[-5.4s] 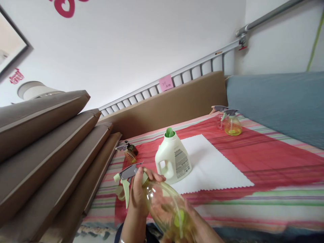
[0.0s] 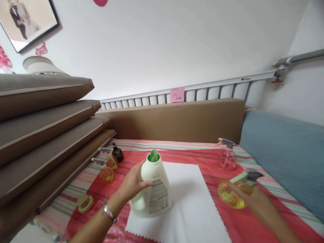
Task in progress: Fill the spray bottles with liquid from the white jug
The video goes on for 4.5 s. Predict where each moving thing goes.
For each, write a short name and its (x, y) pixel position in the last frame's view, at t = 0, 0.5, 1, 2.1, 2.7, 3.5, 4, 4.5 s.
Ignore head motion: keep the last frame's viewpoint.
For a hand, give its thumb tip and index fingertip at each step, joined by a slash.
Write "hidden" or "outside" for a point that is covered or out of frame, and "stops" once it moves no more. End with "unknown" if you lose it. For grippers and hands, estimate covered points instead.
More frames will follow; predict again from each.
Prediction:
white detergent jug: (153, 188) (146, 189) stops
left hand: (154, 183)/(150, 160) outside/(168, 227) outside/(142, 232) (104, 218)/(115, 210) (105, 225)/(107, 229) (103, 229)/outside (102, 224)/outside (94, 207)/(99, 225)

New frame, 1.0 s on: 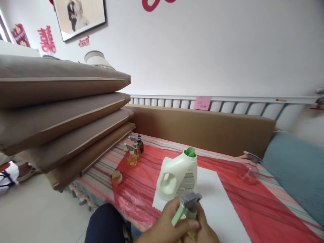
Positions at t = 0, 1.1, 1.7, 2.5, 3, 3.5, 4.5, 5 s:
white detergent jug: (179, 176) (179, 176) (179, 176) (179, 176) (179, 176) (179, 176) (179, 176) (186, 178)
ribbed yellow-green spray bottle: (189, 232) (203, 220) (217, 230) (223, 239) (222, 233) (204, 224) (215, 234) (230, 229)
gray and green spray head: (188, 202) (176, 173) (184, 180) (188, 186) (187, 183) (174, 173) (146, 154) (169, 165)
left hand: (199, 227)/(193, 200) (175, 181)/(178, 178) (184, 182)/(184, 186) (184, 185)/(188, 197) (183, 181)/(189, 196) (176, 170)/(181, 181) (146, 148)/(155, 153) (168, 161)/(171, 159)

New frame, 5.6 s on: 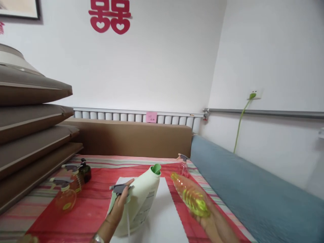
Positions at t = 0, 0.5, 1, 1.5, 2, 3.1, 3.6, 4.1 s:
white detergent jug: (139, 201) (144, 198) (146, 197) (146, 197) hidden (126, 205) stops
ribbed yellow-green spray bottle: (191, 196) (187, 177) (189, 171) (183, 163) (158, 161) (141, 153) (149, 215) outside
gray and green spray head: (119, 190) (129, 185) (131, 185) (132, 185) hidden (102, 198) (68, 201) (58, 210)
left hand: (129, 188)/(132, 182) (136, 186)/(139, 182) (138, 185)/(141, 181) (139, 185)/(142, 182) unknown
right hand: (205, 197)/(197, 191) (194, 172)/(194, 171) (191, 164)/(195, 163) (182, 160)/(186, 150) (161, 171)/(151, 152) (140, 158)/(140, 140) (161, 210)/(163, 198) outside/(153, 234)

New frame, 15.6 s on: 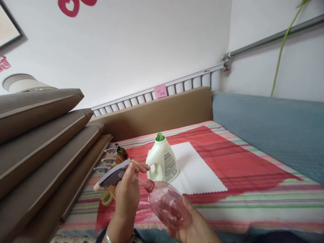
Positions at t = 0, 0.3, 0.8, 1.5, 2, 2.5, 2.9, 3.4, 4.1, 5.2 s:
white detergent jug: (163, 161) (163, 161) (163, 161) (171, 158) (177, 155) (178, 155) (178, 155) (175, 156) (160, 158) (162, 156)
clear pink spray bottle: (169, 205) (169, 204) (194, 179) (223, 151) (217, 131) (212, 124) (203, 121) (190, 124) (191, 172) (174, 187)
gray and peach spray head: (114, 176) (119, 174) (128, 167) (153, 156) (161, 149) (163, 149) (163, 150) (160, 151) (140, 162) hidden
left hand: (131, 163)/(137, 173) (133, 165)/(139, 174) (133, 158)/(138, 158) (161, 151)/(161, 147) (169, 147)/(170, 144) (170, 146)/(172, 145) (170, 148)/(171, 145) (166, 149)/(168, 146) (144, 155)/(149, 153) unknown

